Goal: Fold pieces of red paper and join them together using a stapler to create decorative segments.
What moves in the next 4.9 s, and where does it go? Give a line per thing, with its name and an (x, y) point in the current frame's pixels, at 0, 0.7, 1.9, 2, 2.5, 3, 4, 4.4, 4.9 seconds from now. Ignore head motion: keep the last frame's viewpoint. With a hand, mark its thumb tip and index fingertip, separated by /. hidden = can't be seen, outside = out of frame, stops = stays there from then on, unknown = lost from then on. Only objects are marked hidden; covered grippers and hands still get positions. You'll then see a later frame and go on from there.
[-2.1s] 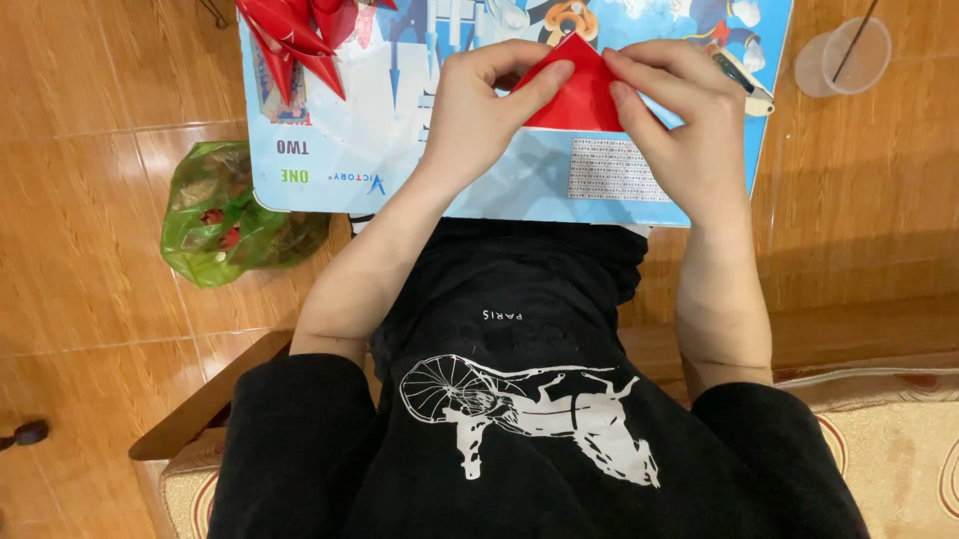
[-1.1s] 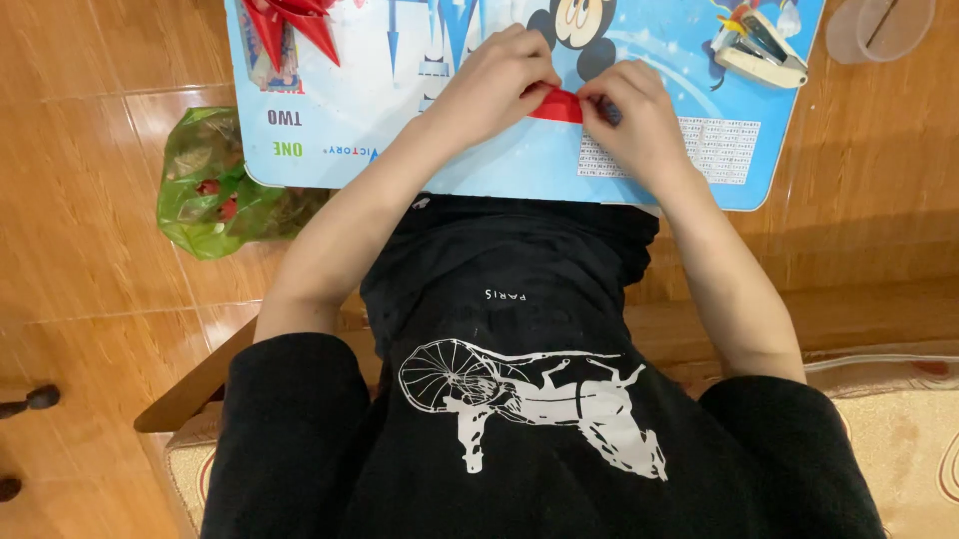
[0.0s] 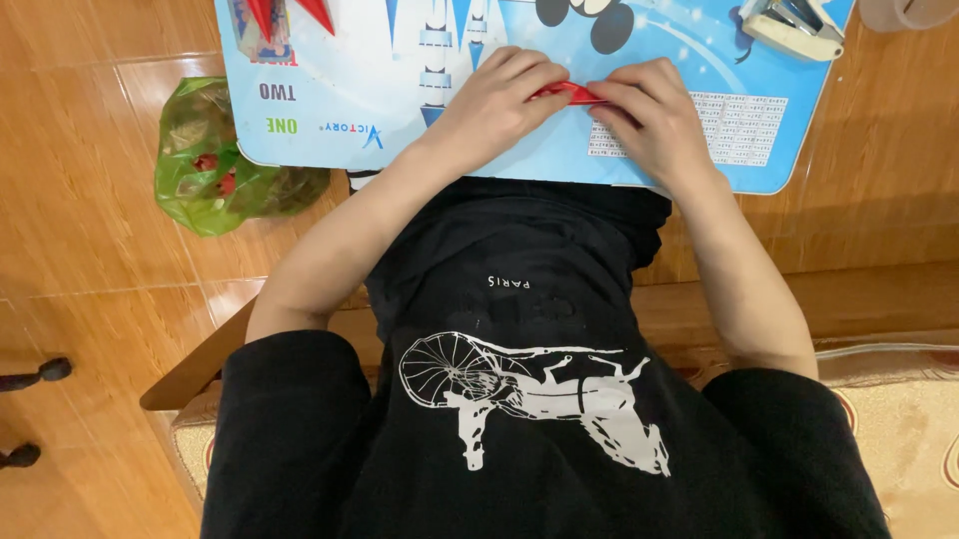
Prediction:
red folded paper segment: (574, 94) (574, 100) (575, 108) (575, 110) (579, 128) (567, 168) (569, 169) (561, 166) (560, 161)
left hand: (552, 110)/(570, 89) (546, 120)/(565, 98) (549, 129)/(560, 110) (554, 137)/(564, 116) (554, 156)/(561, 132) (536, 191)/(554, 168) stops
right hand: (592, 114)/(593, 95) (598, 115)/(600, 103) (596, 120)/(593, 102) (598, 120)/(595, 104) (591, 149)/(591, 114) (588, 187)/(585, 161) (594, 178)/(590, 163) (592, 174)/(587, 159) (614, 193)/(602, 162)

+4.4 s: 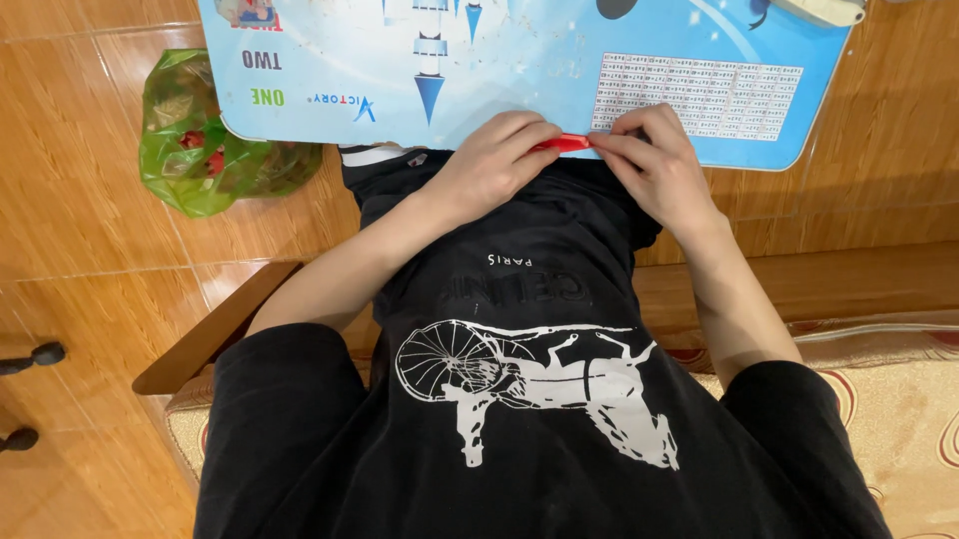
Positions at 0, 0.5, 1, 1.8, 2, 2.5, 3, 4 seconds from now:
red folded paper segment: (566, 144) (566, 139) (547, 134) (522, 109) (545, 118) (552, 116) (553, 110) (582, 91)
left hand: (545, 170)/(556, 149) (545, 171)/(555, 150) (541, 182)/(555, 147) (540, 167)/(556, 113) (515, 157)/(537, 103) (503, 149)/(530, 96) (504, 119)/(537, 67) (563, 89)/(563, 70)
right hand: (599, 153)/(594, 136) (621, 172)/(610, 140) (569, 188)/(585, 131) (565, 177)/(580, 120) (565, 178)/(581, 116) (607, 179)/(628, 114) (589, 156)/(608, 116) (624, 78)/(627, 56)

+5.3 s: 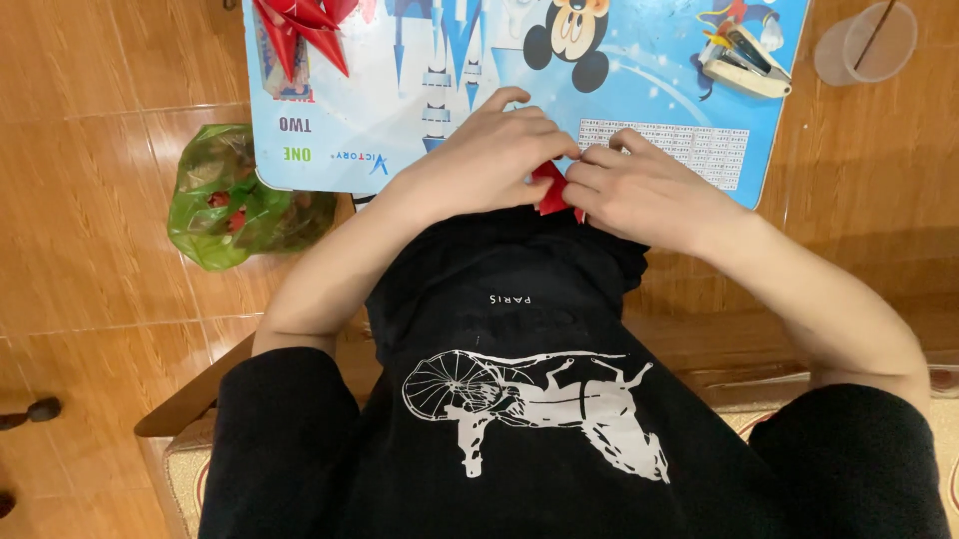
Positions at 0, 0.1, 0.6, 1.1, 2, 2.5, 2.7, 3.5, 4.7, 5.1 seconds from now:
red folded paper segment: (551, 187) (555, 188) (568, 62) (577, 58) (572, 69) (572, 135) (571, 110) (625, 85) (658, 88) (651, 102)
left hand: (547, 185)/(571, 159) (551, 180)/(561, 164) (557, 70)/(550, 70) (568, 71)/(562, 54) (566, 74)/(562, 54) (542, 118)/(551, 95) (555, 120)/(553, 112) (573, 129)/(579, 113) (591, 137)/(599, 97) (586, 127)/(593, 92)
right hand: (593, 217)/(580, 201) (595, 212)/(587, 200) (586, 87)/(610, 39) (598, 64)/(600, 56) (594, 68)/(606, 65) (586, 119)/(591, 105) (584, 131)/(588, 119) (626, 113)/(637, 92) (631, 112)/(620, 105) (620, 115)/(616, 111)

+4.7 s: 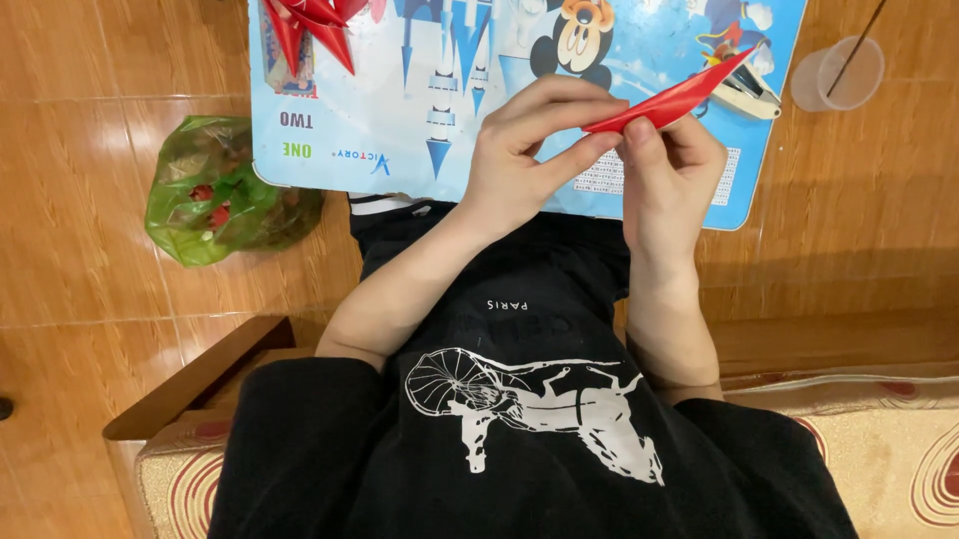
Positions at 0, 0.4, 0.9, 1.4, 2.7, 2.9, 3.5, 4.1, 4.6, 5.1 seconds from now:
red folded paper segment: (671, 102) (663, 115) (670, 115) (680, 121) (583, 91) (565, 98) (616, 77) (653, 110) (657, 116) (633, 117)
cream stapler: (742, 90) (742, 90) (742, 90) (742, 90) (742, 90) (725, 80) (655, 136) (641, 143) (644, 146) (632, 148)
left hand: (605, 146)/(616, 107) (602, 136)/(611, 103) (603, 138)/(615, 101) (603, 136)/(607, 118) (539, 108)/(564, 99) (524, 107)/(547, 94) (562, 92)/(574, 75) (583, 120)/(593, 104) (591, 172)/(597, 113) (584, 174)/(589, 122)
right hand: (642, 124)/(630, 116) (632, 126)/(626, 122) (666, 114)/(642, 123) (656, 119)/(644, 125) (720, 74)/(727, 42) (698, 111)/(752, 36) (623, 161)/(643, 104) (603, 175)/(622, 117) (609, 169)/(622, 122) (600, 172)/(609, 130)

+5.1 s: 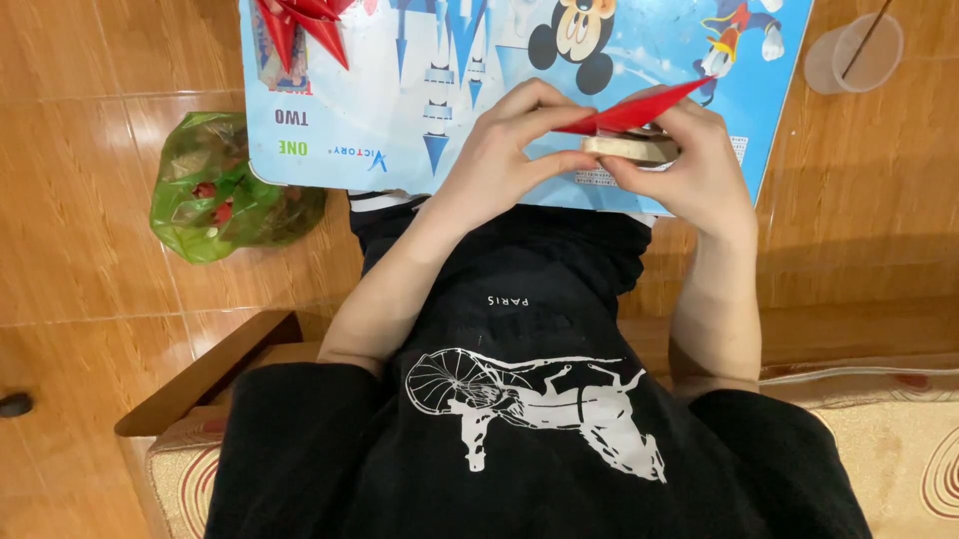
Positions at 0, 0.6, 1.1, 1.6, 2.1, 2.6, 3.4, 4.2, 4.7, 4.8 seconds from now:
red folded paper segment: (635, 109) (565, 48) (611, 86) (590, 118) (575, 102) (519, 84) (574, 62) (511, 53) outside outside
cream stapler: (631, 144) (674, 104) (680, 101) stops
left hand: (585, 169)/(589, 116) (539, 107)/(552, 88) (568, 126)/(572, 125) (579, 130)/(592, 110) (573, 132)/(583, 85) (514, 67)/(524, 78) (533, 83)/(538, 40) (511, 111)/(512, 110) outside outside
right hand: (602, 166)/(611, 123) (646, 127)/(668, 81) (635, 75)/(632, 53) (607, 84)/(606, 87) (641, 46)/(627, 52) (537, 151)/(543, 110) (553, 137)/(549, 139) (539, 142)/(534, 133) stops

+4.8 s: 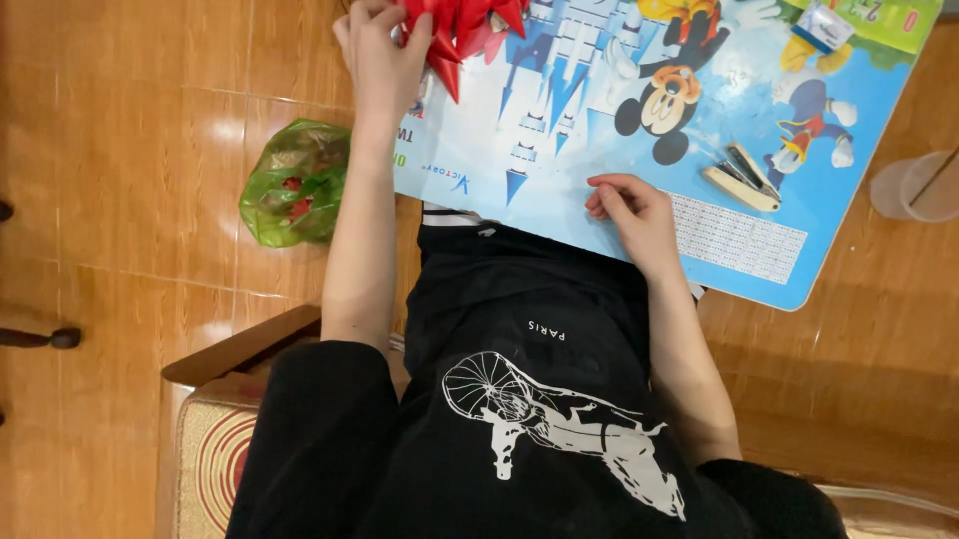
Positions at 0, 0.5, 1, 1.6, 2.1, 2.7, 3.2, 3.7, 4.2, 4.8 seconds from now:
red folded paper segment: (424, 18) outside outside hidden hidden (469, 46) (449, 79) (605, 105) (635, 118) (667, 121)
cream stapler: (743, 180) (747, 168) (728, 177) (569, 152) (687, 164) (762, 149) (778, 156) stops
red folded paper segment: hidden hidden hidden hidden hidden (496, 63) (489, 75) (684, 76) (652, 105) (689, 115)
red folded paper segment: (445, 67) (445, 67) (445, 67) (445, 67) (445, 67) (445, 67) (445, 67) (445, 67) (445, 67) (484, 87)
left hand: (427, 21)/(410, 22) (425, 35)/outside (404, 25)/outside (571, 165)/(569, 139) (545, 151)/(552, 127) (474, 62)/(454, 40) (443, 115)/(420, 97) (574, 143)/(561, 118) (598, 152)/(599, 120) (494, 116)/(472, 100)
right hand: (604, 190)/(593, 183) (699, 185)/(722, 160) (696, 188)/(726, 163) (573, 186)/(596, 127) (718, 156)/(732, 124) (766, 130)/(777, 108) (512, 113)/(509, 85) (629, 117)/(630, 121) (593, 152)/(600, 149) (629, 149)/(623, 149)

